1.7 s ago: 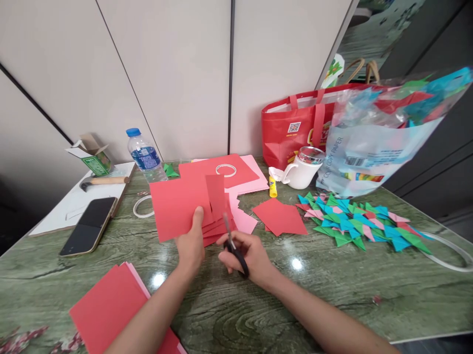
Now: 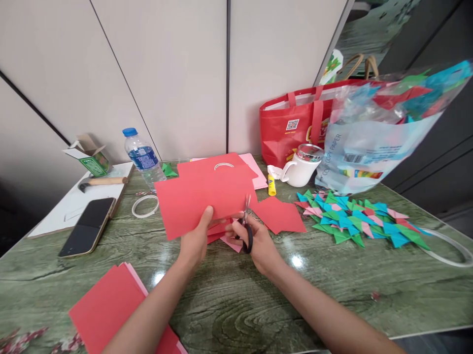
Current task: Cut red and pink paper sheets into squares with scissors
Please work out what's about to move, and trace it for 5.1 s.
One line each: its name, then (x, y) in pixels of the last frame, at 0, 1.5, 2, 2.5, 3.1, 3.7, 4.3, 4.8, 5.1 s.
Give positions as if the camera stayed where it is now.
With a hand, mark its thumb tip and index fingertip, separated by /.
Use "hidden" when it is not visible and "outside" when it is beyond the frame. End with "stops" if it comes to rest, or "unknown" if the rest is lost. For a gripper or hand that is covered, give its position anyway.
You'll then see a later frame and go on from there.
black-handled scissors: (246, 225) (227, 246) (227, 247) (227, 247) (227, 246) stops
right hand: (233, 226)/(232, 220) (215, 259)/(217, 246) (216, 258)/(217, 246) (214, 262)/(217, 246) (214, 260)/(218, 247) (214, 260)/(218, 247) (214, 258)/(217, 238) (215, 258)/(221, 243) (215, 256)/(221, 244)

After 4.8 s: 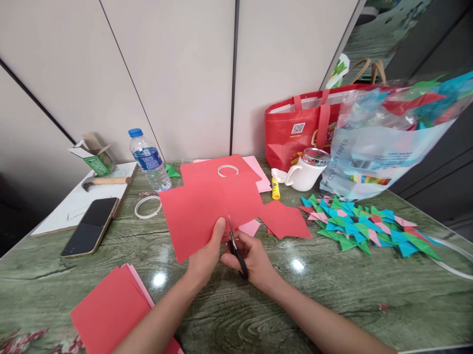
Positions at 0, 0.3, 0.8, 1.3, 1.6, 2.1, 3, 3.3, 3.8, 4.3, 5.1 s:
red paper sheet: (210, 214) (210, 214) (210, 215) (212, 216) (214, 216) (214, 216) (217, 218) (218, 219) (216, 219) (208, 219) (194, 218)
right hand: (220, 263)/(225, 247) (220, 261)/(225, 248) (218, 261)/(225, 245) (219, 263)/(224, 246) (220, 261)/(226, 244) (220, 261)/(224, 244) (220, 259)/(226, 246) (220, 256)/(228, 249) (222, 254)/(227, 250) stops

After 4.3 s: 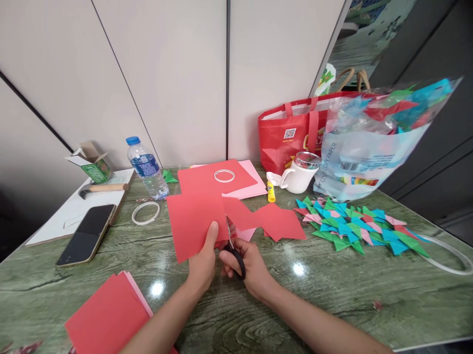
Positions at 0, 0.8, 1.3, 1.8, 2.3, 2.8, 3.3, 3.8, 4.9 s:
black-handled scissors: (232, 251) (230, 249) (234, 244) (254, 239) (259, 225) (251, 234) (253, 241) (252, 241) (290, 207)
red paper sheet: (205, 223) (191, 223) (192, 221) (204, 223) (226, 213) (215, 208) (217, 210) (218, 212) (274, 224)
right hand: (219, 255)/(222, 254) (219, 256)/(219, 254) (222, 251)/(221, 247) (236, 241)/(239, 225) (244, 226)/(245, 213) (237, 235)/(235, 223) (235, 238)/(234, 227) (235, 235)/(236, 231) (272, 210)/(272, 204)

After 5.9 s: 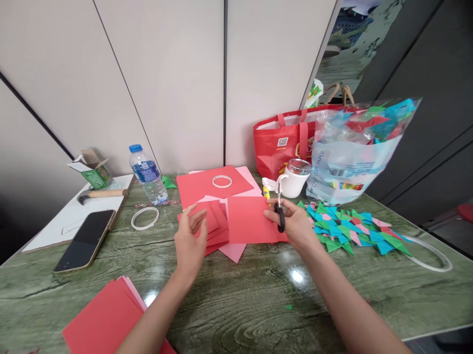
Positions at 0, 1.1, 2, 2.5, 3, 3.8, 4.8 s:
black-handled scissors: (280, 211) (255, 227) (260, 223) (225, 261) (229, 257) stops
red paper square: (253, 220) (276, 227) stops
red paper sheet: (210, 221) (222, 215) (208, 208) (190, 207) (201, 216) stops
left hand: (207, 222)/(198, 207) (216, 241)/(227, 231) (203, 216)/(191, 205) (195, 213)/(185, 202) (209, 225)/(209, 227) (209, 226)/(201, 222) (209, 226)/(200, 222)
right hand: (266, 214)/(269, 205) (251, 211)/(240, 218) (243, 221)/(245, 217) (218, 272)/(213, 262) (218, 264)/(215, 259) (219, 264)/(217, 255) (218, 270)/(217, 257)

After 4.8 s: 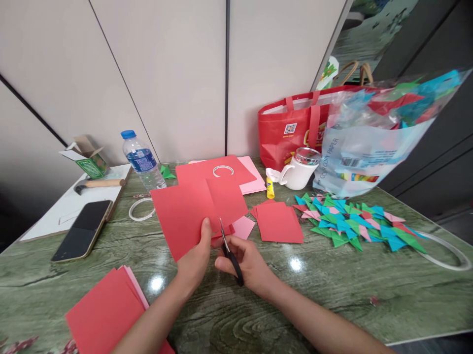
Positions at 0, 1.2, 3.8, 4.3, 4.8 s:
red paper sheet: (197, 211) (207, 217) (214, 219) hidden hidden
left hand: (206, 219)/(197, 214) (211, 226)/(206, 220) (219, 229)/(222, 231) unknown
right hand: (215, 268)/(215, 252) (216, 267)/(218, 247) (216, 260)/(224, 249) (216, 258)/(225, 251) (218, 255)/(224, 254)

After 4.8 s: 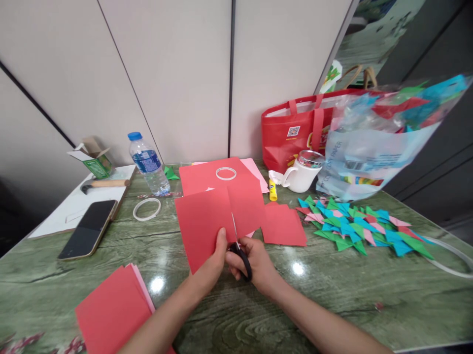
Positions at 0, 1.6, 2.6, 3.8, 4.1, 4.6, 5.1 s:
black-handled scissors: (239, 252) (254, 231) (233, 256) stops
red paper sheet: hidden (217, 206) (208, 211) (209, 214) stops
right hand: (222, 256)/(227, 254) (243, 227)/(242, 225) (218, 271)/(223, 258) (216, 271)/(221, 255) stops

